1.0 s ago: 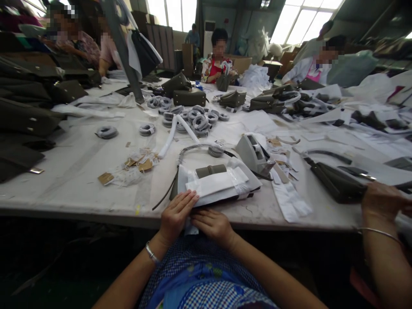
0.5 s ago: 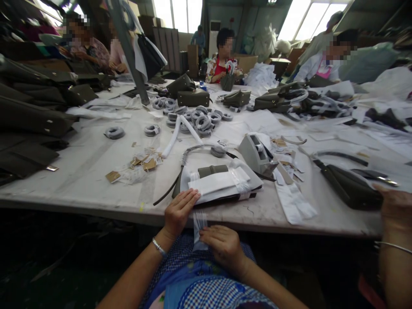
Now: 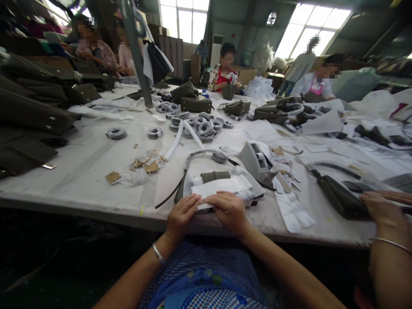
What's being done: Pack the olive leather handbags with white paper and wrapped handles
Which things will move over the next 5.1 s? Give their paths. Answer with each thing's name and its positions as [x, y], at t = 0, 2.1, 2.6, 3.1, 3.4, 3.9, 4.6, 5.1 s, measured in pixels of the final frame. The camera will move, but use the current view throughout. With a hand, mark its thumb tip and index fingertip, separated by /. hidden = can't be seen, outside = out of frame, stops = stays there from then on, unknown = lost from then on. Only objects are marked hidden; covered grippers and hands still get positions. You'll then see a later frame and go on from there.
piece of clear tape: hidden hidden [275, 183] [265, 179] [217, 193] [194, 191] stops
right hand: [211, 201]/[202, 202] [272, 154]/[274, 162] [275, 180]/[275, 185] [273, 182]/[266, 184] [220, 195]/[224, 197] [200, 193]/[200, 192] [202, 192]/[202, 189] [202, 194]/[201, 187]

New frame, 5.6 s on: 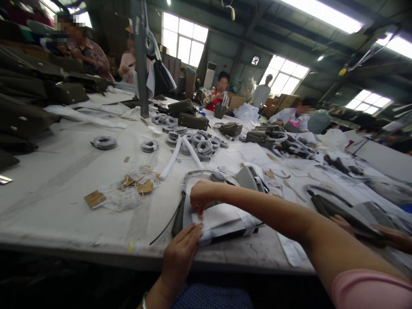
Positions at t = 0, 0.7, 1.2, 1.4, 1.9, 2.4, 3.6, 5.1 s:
olive handbag wrapped in white paper: [217, 217] [217, 217] [217, 217] [217, 217] [217, 217] [217, 215] [235, 219] [228, 248]
coiled wrapped strap: [218, 178] [218, 178] [218, 178] [218, 178] [218, 178] [218, 178] [224, 169] [210, 192]
piece of clear tape: [196, 218] [196, 209] hidden hidden hidden hidden hidden hidden
left hand: [194, 239]/[203, 229] [194, 239]/[204, 229] [194, 241]/[205, 232] [194, 241]/[205, 233] [194, 248]/[208, 244] [189, 201]/[180, 191] [235, 180]/[219, 185] [230, 181]/[213, 182]
right hand: [200, 215]/[199, 210] [198, 199]/[191, 190] [191, 207]/[196, 205] [192, 194]/[195, 200] [205, 200]/[203, 192] [252, 212]/[252, 202] [229, 164]/[230, 167] [235, 239]/[226, 224]

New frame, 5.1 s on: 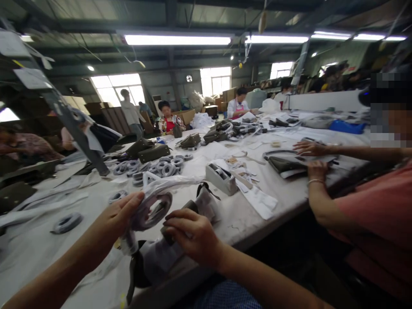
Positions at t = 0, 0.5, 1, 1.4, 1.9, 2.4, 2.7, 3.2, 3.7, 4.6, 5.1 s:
olive handbag wrapped in white paper: [177, 240] [176, 221] [184, 219] [183, 221] [182, 220] [183, 222] [181, 224] [179, 225] [177, 232] [182, 226] [173, 237]
coiled wrapped strap: [151, 209] [154, 184] [163, 196] [163, 195] [164, 193] [165, 191] [165, 192] [166, 190] [171, 192] [181, 192] [177, 197]
cardboard strip: hidden hidden hidden hidden [243, 181] [231, 209] [231, 210] [226, 209] [193, 212] [180, 206] [179, 200]
left hand: [146, 195]/[151, 200] [144, 167]/[150, 175] [156, 181]/[156, 187] [155, 182]/[159, 184] [157, 180]/[161, 182] [156, 180]/[162, 185] [156, 180]/[161, 186] [157, 181]/[165, 187] [166, 188]/[171, 191] [173, 199]/[147, 177] [170, 195]/[172, 188]
right hand: [169, 231]/[162, 224] [244, 179]/[243, 178] [240, 182]/[243, 181] [245, 177]/[248, 179] [246, 186]/[249, 188] [240, 209]/[238, 211] [239, 214]/[237, 210] [226, 210]/[223, 206] [180, 202]/[179, 204] [174, 197]/[175, 200] [185, 205]/[180, 200]

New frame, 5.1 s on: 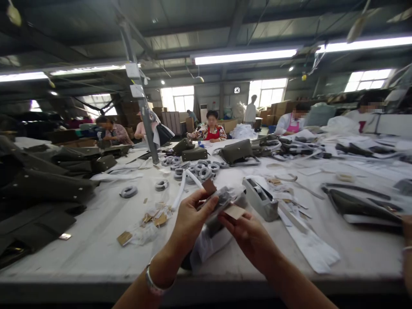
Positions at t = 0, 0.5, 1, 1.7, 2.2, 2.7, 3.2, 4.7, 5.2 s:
olive handbag wrapped in white paper: [210, 237] [215, 238] [214, 241] [224, 234] [219, 236] [224, 225] [221, 224] [220, 235] [221, 235]
coiled wrapped strap: [220, 201] [229, 200] [228, 201] [229, 195] [222, 198] [215, 196] [214, 195] [223, 201] [225, 202]
cardboard strip: [225, 204] [219, 198] [218, 202] [221, 199] [215, 201] [211, 199] [210, 198] [218, 207] [219, 209]
piece of clear tape: hidden hidden hidden hidden hidden hidden [276, 212] [220, 210] [220, 211]
left hand: [219, 197]/[218, 191] [221, 202]/[220, 196] [216, 206]/[219, 199] [211, 215]/[219, 194] [216, 210]/[212, 193] [212, 206]/[207, 191] [211, 206]/[206, 191] [213, 217]/[216, 202] [213, 218]/[215, 203]
right hand: [231, 211]/[225, 205] [224, 207]/[222, 207] [221, 208]/[220, 208] [225, 207]/[222, 203] [230, 206]/[226, 213] [266, 191]/[268, 198] [276, 207]/[279, 213] [220, 213]/[217, 210] [219, 217]/[216, 213]

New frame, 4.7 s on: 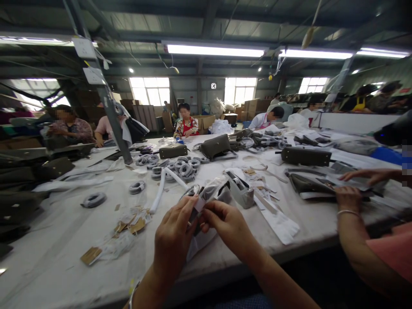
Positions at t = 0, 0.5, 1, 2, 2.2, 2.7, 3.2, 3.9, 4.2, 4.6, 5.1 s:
olive handbag wrapped in white paper: [202, 232] [204, 232] [203, 231] [205, 232] [204, 231] [205, 230] [197, 225] [199, 221] [201, 224] stops
cardboard strip: [199, 204] [200, 206] [200, 206] [201, 207] [199, 205] [200, 205] [199, 192] hidden hidden hidden hidden
hang tag in clear sleeve: hidden hidden hidden hidden hidden hidden hidden hidden hidden [138, 220] [127, 203]
left hand: [195, 214]/[197, 199] [195, 216]/[196, 201] [196, 217]/[195, 200] [196, 217]/[196, 200] [196, 220]/[196, 200] [198, 218]/[196, 199] [181, 237]/[167, 212] [173, 238]/[175, 226] [140, 218]/[140, 217] [143, 205]/[139, 203] [131, 183]/[131, 182]
right hand: [202, 210]/[198, 207] [201, 214]/[197, 210] [203, 214]/[199, 215] [199, 214]/[202, 204] [199, 210]/[202, 201] [206, 203]/[199, 201] [209, 193]/[201, 193] [217, 219]/[215, 212] [226, 227]/[225, 219] [224, 236]/[220, 229] [213, 228]/[209, 222]

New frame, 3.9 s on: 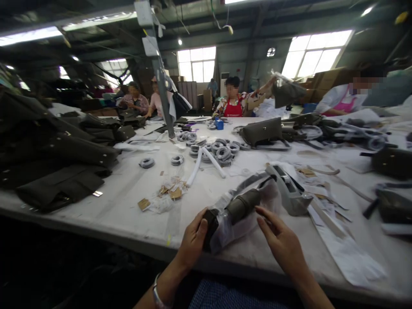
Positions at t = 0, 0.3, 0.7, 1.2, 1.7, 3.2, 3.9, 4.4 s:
hang tag in clear sleeve: hidden hidden [176, 189] [170, 172] [198, 171] [259, 222] [240, 238] [231, 237]
left hand: [208, 219]/[210, 208] [179, 189]/[178, 188] [181, 178]/[178, 175] [174, 156]/[174, 155] [207, 145]/[208, 138] [286, 172]/[280, 163] [224, 196]/[223, 193] [229, 218]/[231, 219]
right hand: [258, 218]/[256, 208] [269, 231]/[266, 220] [266, 241]/[260, 230] [255, 229]/[250, 219] [216, 183]/[225, 157] [257, 226]/[279, 180] [248, 223]/[241, 225] [232, 213]/[224, 213]

